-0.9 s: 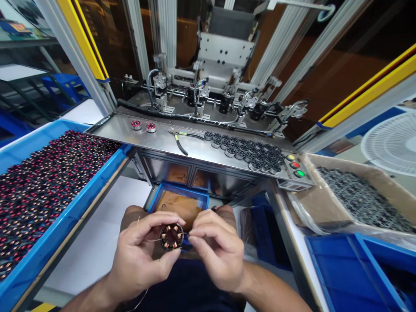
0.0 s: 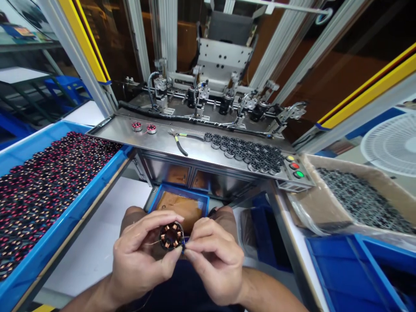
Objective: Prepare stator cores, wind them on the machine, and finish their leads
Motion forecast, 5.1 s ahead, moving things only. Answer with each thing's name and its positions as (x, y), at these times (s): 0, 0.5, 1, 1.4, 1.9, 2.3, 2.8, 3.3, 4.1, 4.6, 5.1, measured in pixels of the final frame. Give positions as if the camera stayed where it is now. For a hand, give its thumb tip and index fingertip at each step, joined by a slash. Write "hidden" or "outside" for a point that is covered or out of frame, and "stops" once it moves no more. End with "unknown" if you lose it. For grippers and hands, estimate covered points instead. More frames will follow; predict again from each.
copper-wound stator: (172, 237) (177, 246) (181, 240) (180, 237) (187, 226) (187, 225) (191, 234) (190, 228) (188, 232) (188, 233) (196, 247)
left hand: (176, 241)/(177, 221) (183, 259)/(187, 230) (189, 259)/(186, 226) (189, 250)/(178, 227) (181, 239)/(189, 217) (174, 237)/(187, 218) (162, 247)/(177, 213) (182, 242)/(187, 222) (180, 242)/(178, 223) (179, 247)/(177, 229) (181, 207)/(204, 231)
right hand: (189, 250)/(186, 250) (187, 279)/(183, 252) (197, 255)/(193, 251) (199, 241)/(193, 242) (203, 229)/(199, 232) (203, 230)/(199, 234) (205, 234)/(202, 237) (206, 234)/(204, 239) (198, 219)/(199, 236) (200, 221)/(201, 236) (212, 251)/(204, 253)

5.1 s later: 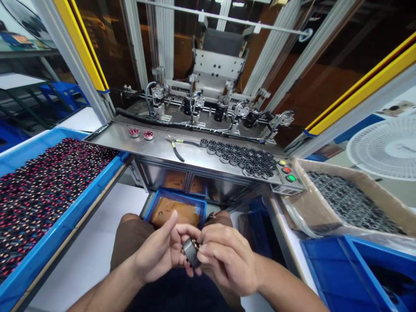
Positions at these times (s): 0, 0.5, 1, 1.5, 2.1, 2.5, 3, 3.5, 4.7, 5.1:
copper-wound stator: (192, 252) (191, 240) (187, 241) (185, 237) (193, 231) (192, 243) (189, 226) (191, 215) (202, 223) (193, 226)
left hand: (178, 212)/(201, 236) (190, 261)/(190, 224) (186, 261)/(183, 224) (184, 258)/(179, 221) (182, 249)/(185, 221) (188, 220)/(207, 247) (182, 202)/(206, 235) (191, 226)/(183, 201) (190, 231)/(187, 205) (194, 236)/(197, 210)
right hand: (208, 255)/(200, 257) (204, 263)/(214, 236) (198, 261)/(204, 241) (200, 246)/(197, 244) (209, 235)/(206, 239) (208, 232)/(204, 239) (208, 221)/(203, 228) (210, 212)/(206, 218) (205, 230)/(211, 218) (199, 253)/(204, 236)

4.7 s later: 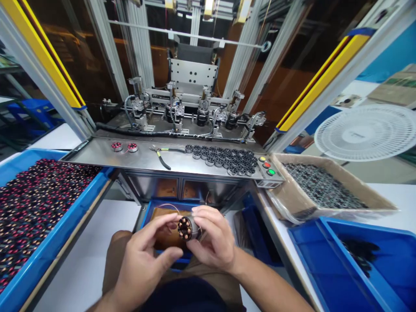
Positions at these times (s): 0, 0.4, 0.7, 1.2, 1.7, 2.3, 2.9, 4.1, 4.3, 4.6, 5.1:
copper-wound stator: (188, 228) (179, 232) (178, 234) (178, 239) (155, 249) (121, 227) (139, 224) (144, 232) (145, 233) (146, 236) (146, 238)
green and black wire cutters: (163, 154) (163, 154) (163, 154) (163, 154) (163, 154) (161, 154) (183, 249) (171, 260) (171, 259) (175, 255) (176, 253)
left hand: (178, 238)/(173, 213) (182, 243)/(182, 216) (180, 247)/(181, 219) (177, 249)/(185, 228) (154, 259)/(157, 238) (117, 231)/(118, 220) (142, 231)/(139, 210) (141, 238)/(141, 227) (143, 241)/(144, 229) (145, 245)/(146, 232) (145, 249)/(147, 237)
right hand: (191, 234)/(193, 221) (185, 258)/(188, 241) (189, 236)/(193, 245) (198, 248)/(200, 221) (176, 218)/(184, 224) (159, 162)/(162, 152) (179, 269)/(175, 234) (182, 280)/(162, 239) (181, 280)/(161, 242) (183, 274)/(164, 237) (184, 270)/(164, 236)

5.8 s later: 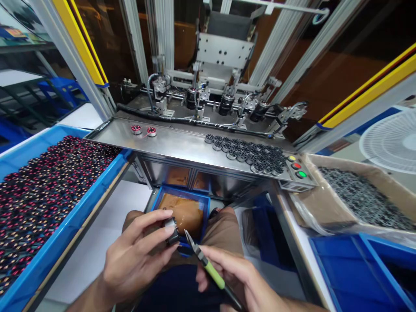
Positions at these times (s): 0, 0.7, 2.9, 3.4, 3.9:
copper-wound stator: (171, 231) (169, 233) outside (7, 283) hidden
green and black wire cutters: (209, 268) (203, 267) (187, 137) stops
left hand: (167, 237)/(173, 230) (161, 241)/(158, 248) outside outside/(13, 281) outside
right hand: outside/(200, 250) outside/(190, 248) (181, 145)/(186, 135) unknown

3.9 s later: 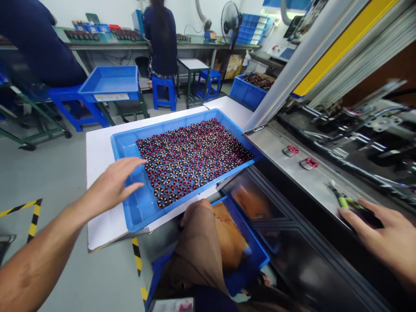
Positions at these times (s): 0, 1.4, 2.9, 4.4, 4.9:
green and black wire cutters: (350, 205) (384, 226) stops
red-wound stator: (291, 151) (323, 242) outside outside outside
left hand: (146, 185)/(149, 165) (366, 277)/(397, 229) outside outside unknown
right hand: (341, 211)/(352, 204) outside/(398, 269) unknown

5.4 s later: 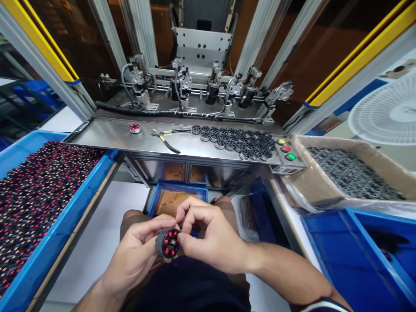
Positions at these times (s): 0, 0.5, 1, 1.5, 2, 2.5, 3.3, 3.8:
red-wound stator: (168, 243) (168, 241) (172, 235) (168, 234) (161, 230) (162, 234) (161, 238) (165, 242)
left hand: (169, 238)/(174, 222) (168, 231)/(170, 223) (169, 265)/(172, 220) (176, 244)/(169, 218) (170, 239)/(161, 215) (170, 242)/(162, 220) (170, 244)/(163, 222) (175, 253)/(172, 223)
right hand: (177, 238)/(187, 242) (179, 239)/(189, 242) (186, 233)/(196, 238) (188, 225)/(192, 225) (179, 235)/(184, 241) (179, 232)/(182, 236) (185, 243)/(176, 245) (179, 267)/(174, 234)

